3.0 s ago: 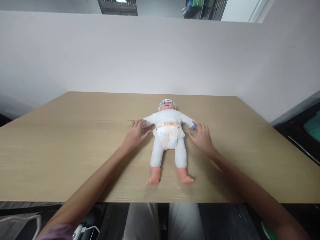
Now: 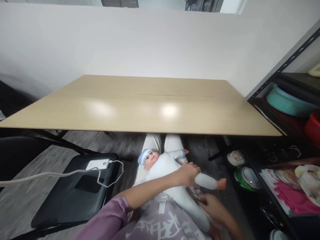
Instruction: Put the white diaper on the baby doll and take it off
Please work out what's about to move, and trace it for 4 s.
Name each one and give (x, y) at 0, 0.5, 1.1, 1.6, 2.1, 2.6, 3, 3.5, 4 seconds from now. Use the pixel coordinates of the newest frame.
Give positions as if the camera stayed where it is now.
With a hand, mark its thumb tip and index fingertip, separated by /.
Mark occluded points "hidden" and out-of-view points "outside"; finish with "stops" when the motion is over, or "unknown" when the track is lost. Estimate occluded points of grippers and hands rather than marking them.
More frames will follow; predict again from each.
baby doll in white outfit: (171, 176) (164, 176) (164, 183) (164, 184) (163, 186) (181, 176) (179, 132) (168, 117) (167, 101)
white diaper: (196, 195) (184, 167) (174, 144) (181, 170) stops
left hand: (198, 188)/(199, 176) (192, 184)/(193, 176) (187, 200)/(193, 190) (187, 204)/(197, 193) unknown

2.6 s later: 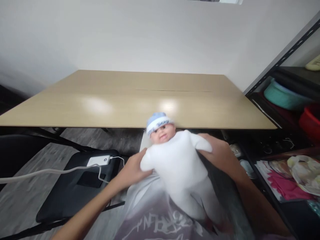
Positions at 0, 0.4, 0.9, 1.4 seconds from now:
baby doll in white outfit: (182, 168) (178, 127) (167, 112) (166, 97)
left hand: (153, 168)/(156, 152) (162, 119)/(162, 116) (152, 106)/(146, 104) (152, 92)/(146, 92)
right hand: (198, 146)/(194, 138) (195, 118)/(195, 115) (184, 108)/(184, 105) (180, 94)/(180, 88)

